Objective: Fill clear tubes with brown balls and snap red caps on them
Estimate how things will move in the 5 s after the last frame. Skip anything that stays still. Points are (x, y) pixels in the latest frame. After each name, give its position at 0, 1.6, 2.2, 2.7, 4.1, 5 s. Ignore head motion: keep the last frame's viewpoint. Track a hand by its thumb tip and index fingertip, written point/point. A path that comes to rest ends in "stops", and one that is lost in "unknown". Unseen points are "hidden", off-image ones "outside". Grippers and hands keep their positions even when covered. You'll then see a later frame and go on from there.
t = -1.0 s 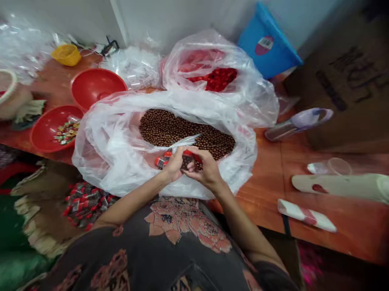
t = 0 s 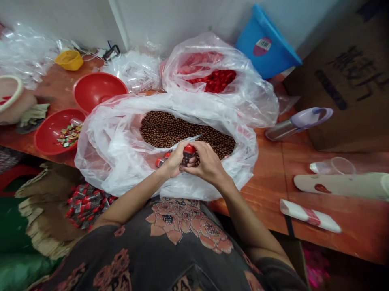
clear plastic tube: (187, 158) (174, 172) (174, 172) (174, 172) hidden hidden
red cap: (189, 149) (176, 163) (176, 163) (176, 163) hidden hidden
clear plastic tube: hidden (172, 131) (173, 129) (177, 135) (186, 150) (182, 154)
left hand: (189, 137)/(193, 154) (173, 127)/(172, 126) (177, 133)/(179, 124) (179, 134)/(181, 131) (188, 155)/(189, 147) (186, 158)/(190, 150)
right hand: (183, 165)/(187, 144) (231, 116)/(223, 113) (215, 87)/(213, 84) (212, 84)/(213, 81) unknown

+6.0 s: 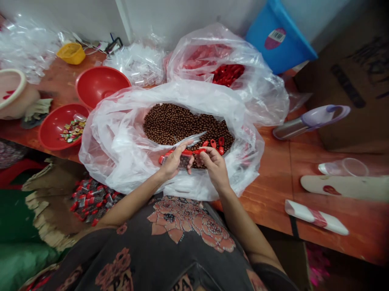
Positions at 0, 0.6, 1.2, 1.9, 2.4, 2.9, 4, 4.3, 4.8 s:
red cap: (191, 152) (188, 156) (181, 157) (181, 157) (181, 157) hidden hidden hidden hidden
clear plastic tube: hidden hidden hidden (202, 122) (197, 125) (190, 152) (191, 163) stops
red cap: hidden hidden hidden hidden (197, 148) (204, 148) (206, 163) (206, 168) (198, 163)
left hand: (187, 144)/(194, 140) (191, 146)/(200, 148) (196, 112)/(200, 108) (205, 128)/(206, 123) (200, 128)/(198, 121) (191, 155)/(193, 149) (195, 165)/(200, 160) (195, 166)/(200, 164) (195, 162)/(200, 160)
right hand: (199, 153)/(197, 144) (181, 170)/(186, 148) (188, 161)/(185, 154) (199, 149)/(203, 141) (198, 154)/(196, 143) (206, 150)/(202, 139) unknown

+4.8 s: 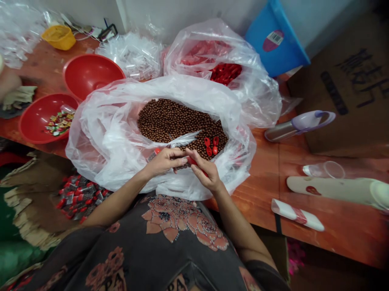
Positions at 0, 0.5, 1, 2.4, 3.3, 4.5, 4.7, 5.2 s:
clear plastic tube: (183, 162) (186, 160) (185, 160) (179, 156) (181, 162) (182, 167) (181, 171) (179, 166)
red cap: (192, 162) (195, 158) (192, 159) (186, 152) (185, 154) (183, 159) (183, 163) (181, 158)
left hand: (189, 161)/(194, 160) (191, 159)/(195, 153) (188, 161)/(194, 156) (184, 160)/(188, 149) (179, 146)/(189, 149) (184, 149)/(192, 152) (183, 154)/(190, 153) (186, 165)/(185, 146)
right hand: (192, 167)/(191, 149) (191, 164)/(196, 147) (189, 167)/(192, 152) (189, 160)/(189, 151) (178, 169)/(185, 147) (177, 173)/(183, 152) stops

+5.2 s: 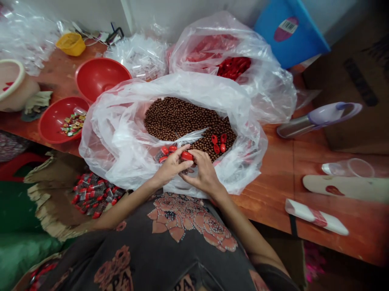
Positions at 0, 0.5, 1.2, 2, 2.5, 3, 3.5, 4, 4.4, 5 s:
clear plastic tube: (185, 164) (182, 166) (176, 164) stops
red cap: (187, 156) (183, 159) (175, 154) stops
clear plastic tube: hidden hidden hidden (177, 121) (199, 120) (204, 117) (200, 122) (199, 123) (188, 131) (198, 123)
red cap: (216, 144) (216, 144) (218, 137) (216, 141) (199, 149) (196, 149) (208, 142) (217, 144) (216, 147) (212, 147)
left hand: (193, 162)/(191, 144) (189, 165)/(189, 147) (219, 117)/(228, 115) (177, 126)/(178, 122) (199, 123)/(198, 122) (208, 120)/(206, 118) (202, 124)/(200, 124) (198, 130)/(199, 124) (188, 131)/(191, 127) (199, 123)/(201, 122)
right hand: (182, 172)/(188, 151) (179, 175)/(184, 154) (217, 144)/(214, 141) (215, 148)/(214, 136) (205, 153)/(206, 147) (199, 154)/(196, 149) (207, 148)/(207, 145) (219, 142)/(227, 129) (221, 143)/(227, 140) (215, 149)/(219, 151)

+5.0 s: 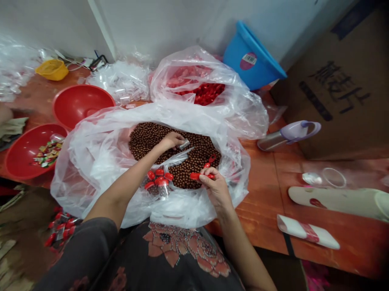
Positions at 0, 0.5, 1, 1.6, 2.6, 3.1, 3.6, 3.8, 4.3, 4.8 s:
clear plastic tube: (184, 144) (189, 141) (184, 145) (189, 159) (183, 175) (156, 157) (166, 165) (174, 173) (175, 175) (172, 166)
red cap: (196, 175) (191, 178) (197, 167) (199, 155) (184, 166) (161, 146) (171, 155) (181, 167) (181, 167) (177, 156)
left hand: (185, 144)/(186, 142) (189, 146)/(192, 140) (184, 151)/(188, 143) (186, 165)/(193, 157) (175, 153)/(194, 163) (145, 138)/(168, 142) (162, 146)/(180, 154) (175, 155)/(187, 167) (177, 155)/(185, 171) (167, 145)/(187, 151)
right hand: (200, 175)/(205, 175) (189, 180)/(186, 174) (195, 173)/(194, 160) (202, 159)/(199, 150) (178, 179)/(181, 162) (182, 176)/(179, 174) (193, 161)/(191, 157) (187, 161)/(186, 158) (181, 167)/(177, 164) (196, 159)/(196, 154)

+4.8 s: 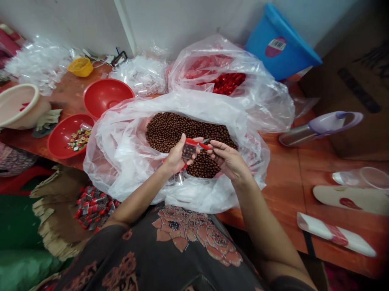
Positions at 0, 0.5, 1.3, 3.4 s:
clear plastic tube: (188, 152) (194, 158) (189, 154) (176, 176)
red cap: (193, 142) (200, 150) (193, 145) (174, 168)
left hand: (184, 131)/(203, 138) (192, 138)/(207, 150) (187, 136)/(201, 141) unknown
right hand: (212, 146)/(212, 141) (203, 140)/(204, 142) (206, 146)/(201, 143) (175, 185)/(172, 166)

